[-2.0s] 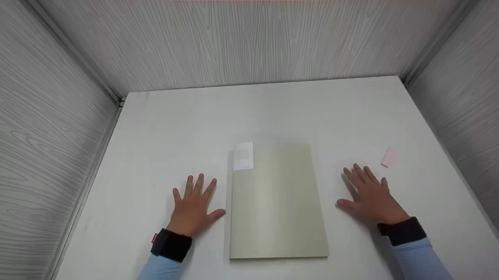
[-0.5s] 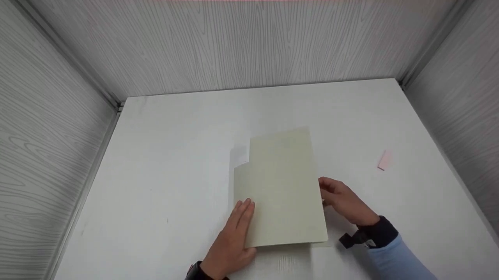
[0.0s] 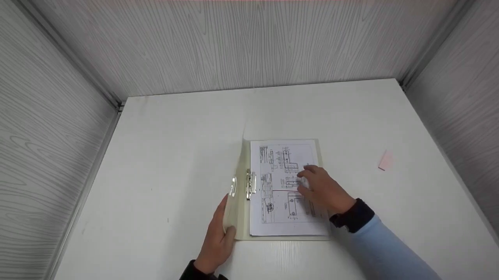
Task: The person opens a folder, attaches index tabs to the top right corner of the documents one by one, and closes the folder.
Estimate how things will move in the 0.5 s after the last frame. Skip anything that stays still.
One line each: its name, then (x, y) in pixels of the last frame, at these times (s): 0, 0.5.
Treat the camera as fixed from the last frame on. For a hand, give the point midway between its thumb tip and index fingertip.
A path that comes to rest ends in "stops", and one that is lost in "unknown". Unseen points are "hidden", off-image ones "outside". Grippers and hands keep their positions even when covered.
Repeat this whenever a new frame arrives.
pale green folder: (269, 189) (246, 186)
right hand: (295, 179) (284, 170)

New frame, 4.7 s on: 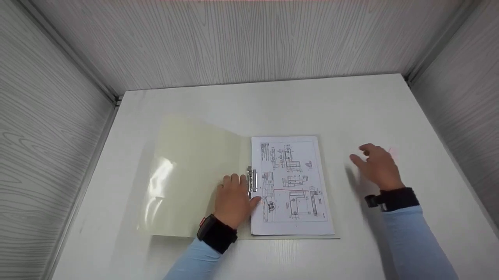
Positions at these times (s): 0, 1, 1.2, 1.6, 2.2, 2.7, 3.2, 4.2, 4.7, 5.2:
pad of pink index tabs: (392, 154) (373, 156) (343, 162) (271, 178) (266, 179) (264, 181) (271, 187) (264, 180) stops
left hand: (249, 184) (269, 170) (271, 170) (268, 169) (264, 174) (265, 178) (265, 180) (260, 174) (262, 174) (264, 177)
right hand: (351, 150) (373, 159) unknown

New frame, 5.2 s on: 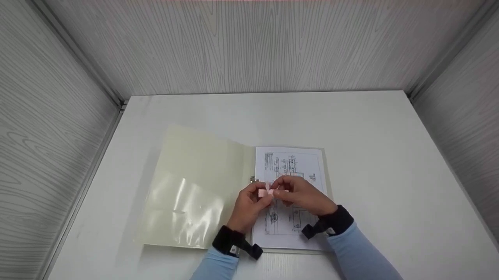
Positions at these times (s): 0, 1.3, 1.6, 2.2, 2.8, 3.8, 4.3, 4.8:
pad of pink index tabs: (271, 192) (274, 194) (273, 193) (274, 193) (279, 186) (406, 175) (406, 176) hidden
right hand: (270, 188) (271, 192) (271, 192) (272, 191) (282, 182) (404, 172) (405, 174) unknown

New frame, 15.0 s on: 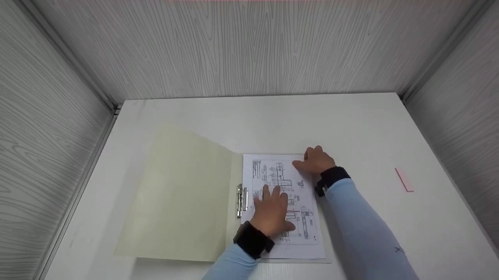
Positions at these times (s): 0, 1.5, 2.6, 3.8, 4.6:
left hand: (286, 208) (286, 203) (285, 204) (280, 197) unknown
right hand: (297, 159) (294, 174) (302, 163) (295, 163) unknown

